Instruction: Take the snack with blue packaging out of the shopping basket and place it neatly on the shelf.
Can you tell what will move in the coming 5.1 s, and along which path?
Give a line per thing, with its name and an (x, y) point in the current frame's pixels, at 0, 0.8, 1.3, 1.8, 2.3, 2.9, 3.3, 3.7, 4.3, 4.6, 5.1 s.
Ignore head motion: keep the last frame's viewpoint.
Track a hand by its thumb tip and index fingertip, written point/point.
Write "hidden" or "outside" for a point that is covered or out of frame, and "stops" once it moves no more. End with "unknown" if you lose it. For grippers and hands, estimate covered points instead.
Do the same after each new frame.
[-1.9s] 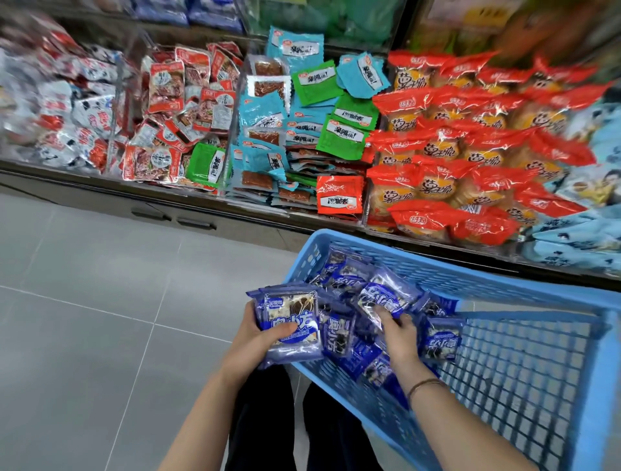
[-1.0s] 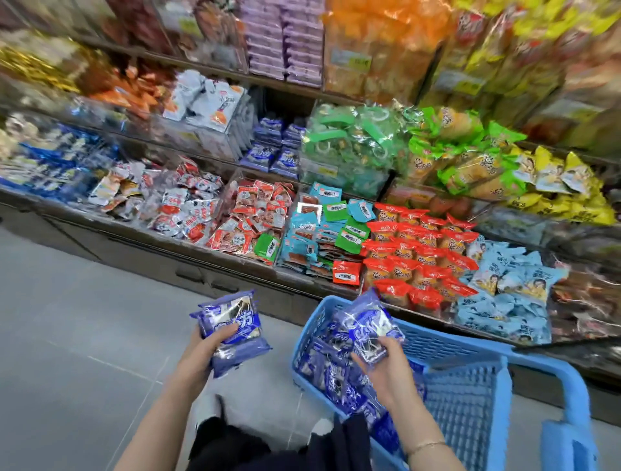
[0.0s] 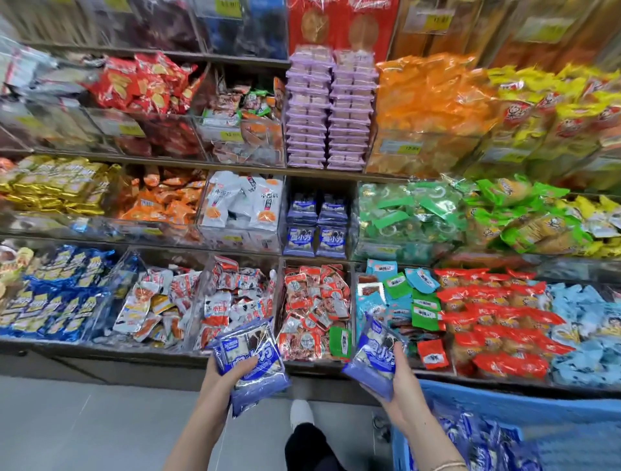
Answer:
stack of blue snack packets: (249, 363) (249, 247) (242, 211) (242, 211) (239, 203) (244, 212) (243, 212) (243, 214) (242, 204) (251, 192) (248, 213)
blue snack packet: (375, 356) (323, 248) (307, 210) (303, 205) (298, 198) (298, 198) (298, 198) (298, 198) (298, 198) (298, 198) hidden
blue snack packet: hidden hidden hidden hidden hidden (299, 203) (328, 206) (331, 202) stops
left hand: (257, 365)/(247, 344) (252, 239)/(238, 240) (237, 197)/(224, 210) (234, 201)/(223, 215) (237, 195)/(222, 211) (243, 201)/(225, 207) (245, 199)/(228, 209) (243, 204)/(223, 210) (247, 197)/(234, 199) (258, 183)/(240, 181) (247, 199)/(229, 202)
right hand: (393, 344)/(376, 345) (329, 255)/(331, 258) (314, 218)/(319, 220) (312, 210)/(311, 205) (246, 204)/(255, 206) (309, 214)/(310, 218) (337, 213)/(336, 220) (333, 215)/(335, 222) (257, 209)/(262, 207) (265, 206)/(266, 207) (311, 209)/(311, 213)

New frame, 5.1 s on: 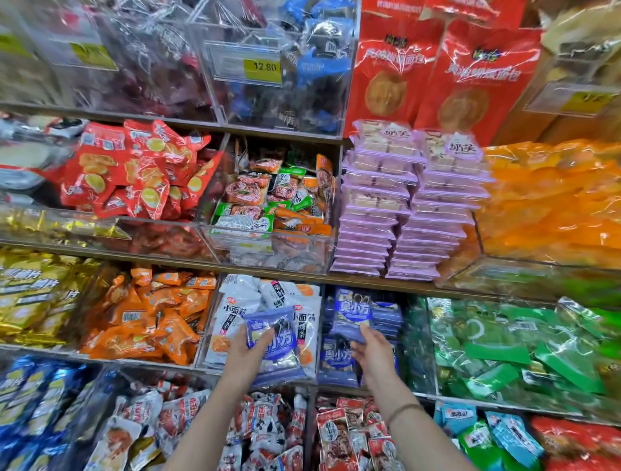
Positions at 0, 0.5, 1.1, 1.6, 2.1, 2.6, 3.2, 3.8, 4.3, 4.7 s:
stack of blue snack packets: (274, 344) (273, 345) (304, 344) (378, 334) (387, 310) stops
left hand: (273, 325)/(246, 315) (271, 326)/(244, 319) (296, 322)/(272, 315) (328, 355)/(315, 337) (324, 364)/(316, 337) (327, 363)/(316, 334) outside outside outside outside
right hand: (358, 326)/(357, 329) (357, 308)/(364, 303) (326, 357)/(319, 355) (387, 356)/(383, 355) (398, 322)/(391, 320) (389, 363)/(386, 357) outside outside outside outside

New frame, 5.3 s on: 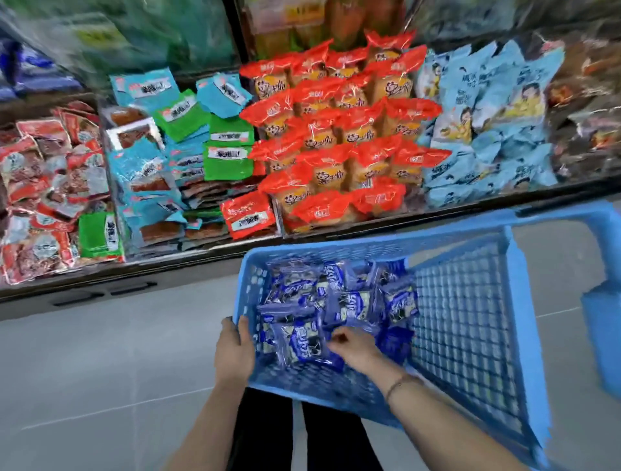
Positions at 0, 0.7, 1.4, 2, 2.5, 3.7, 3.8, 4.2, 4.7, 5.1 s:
stack of blue snack packets: hidden hidden (290, 326) (283, 337) (261, 325) (253, 341) (253, 341) (253, 340) (219, 381) (2, 470)
blue snack packet: hidden hidden hidden hidden hidden hidden hidden (367, 291) (356, 362) (287, 337)
left hand: (241, 318)/(242, 331) (237, 317)/(239, 331) (247, 315)/(236, 310) (287, 337)/(279, 322) (265, 323)/(251, 319) (262, 344)/(246, 324) (261, 346)/(247, 325) (259, 343)/(245, 327) (221, 382)/(210, 380) outside/(11, 449)
right hand: (325, 343)/(328, 343) (301, 316)/(306, 297) (283, 345)/(292, 314) (304, 287)/(293, 305) (323, 343)/(322, 330) (359, 312)/(355, 282) (367, 312)/(355, 284) (358, 325)/(362, 310) (372, 368)/(375, 362) (313, 339)/(323, 325)

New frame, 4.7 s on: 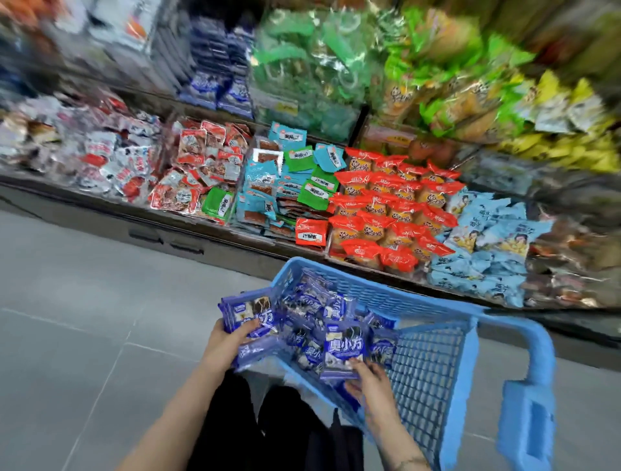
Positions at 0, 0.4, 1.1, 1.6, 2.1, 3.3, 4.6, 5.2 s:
stack of blue snack packets: (252, 324) (134, 305) (56, 228) (100, 127) (81, 43) (80, 6) (114, 38) (109, 29)
blue snack packet: (344, 348) (323, 307) (201, 231) (224, 136) (208, 66) (198, 19) stops
blue snack packet: hidden hidden hidden hidden hidden hidden (229, 26) (223, 8)
left hand: (254, 325)/(247, 321) (136, 302)/(139, 297) (63, 224)/(72, 223) (102, 118)/(109, 126) (75, 24)/(93, 42) outside/(82, 2) (99, 5)/(108, 30) (108, 17)/(98, 17)
right hand: (350, 362)/(352, 362) (326, 320)/(333, 318) (203, 243)/(203, 243) (227, 145)/(226, 146) (212, 72)/(210, 72) (107, 3)/(120, 10) (248, 40)/(254, 49) (207, 36)/(216, 48)

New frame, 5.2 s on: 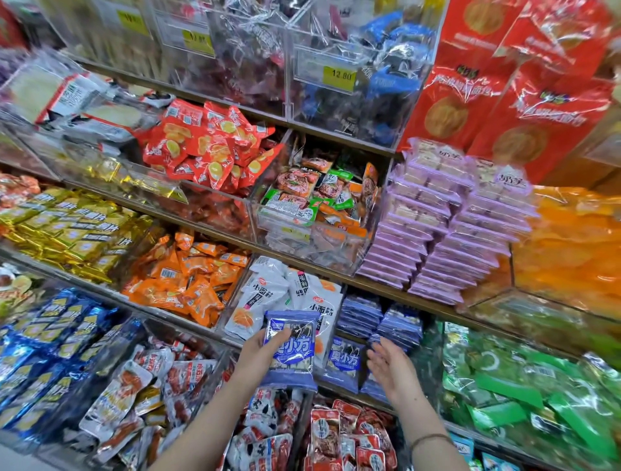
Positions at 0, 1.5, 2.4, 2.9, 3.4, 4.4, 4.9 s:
stack of blue snack packets: (290, 348) (290, 348) (369, 354) (402, 329) (410, 321) stops
left hand: (288, 330)/(280, 332) (289, 323)/(280, 331) (345, 352)/(320, 312) (337, 351)/(315, 328) (334, 353)/(314, 327) outside outside
right hand: (377, 340)/(374, 339) (372, 317)/(378, 315) (373, 373)/(381, 372) (404, 338)/(402, 337) (418, 334)/(413, 335) outside outside

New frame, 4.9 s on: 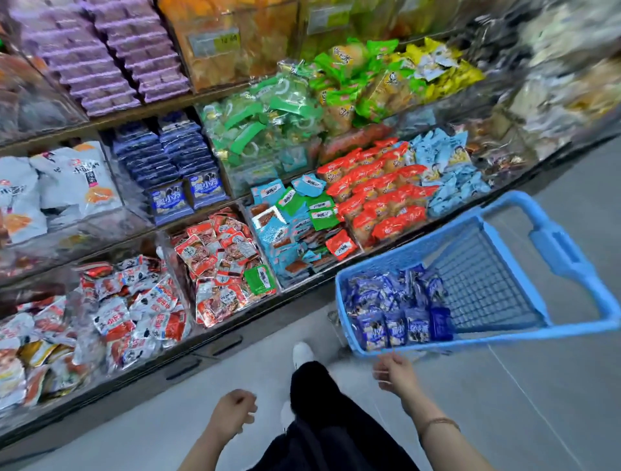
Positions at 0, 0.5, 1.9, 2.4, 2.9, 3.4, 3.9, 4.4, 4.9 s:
bunch of blue snack packets: hidden hidden (369, 327) (370, 300) (367, 301) (398, 306) (424, 289) (409, 295) (394, 294)
blue snack packet: hidden hidden hidden hidden hidden (371, 291) (392, 292) (384, 294) hidden
left hand: (252, 399)/(253, 407) (294, 397)/(295, 404) (341, 317)/(344, 323) (342, 317)/(346, 323) (342, 315)/(347, 322) (376, 291)/(368, 292) (392, 299)/(385, 291) (380, 282)/(381, 286) (389, 280)/(397, 283)
right hand: (381, 359)/(377, 362) (441, 373)/(439, 377) (373, 329)/(371, 315) (375, 296)/(370, 280) (370, 299)/(369, 280) (403, 304)/(391, 288) (429, 284)/(420, 274) (409, 293)/(400, 282) (391, 285)/(391, 282)

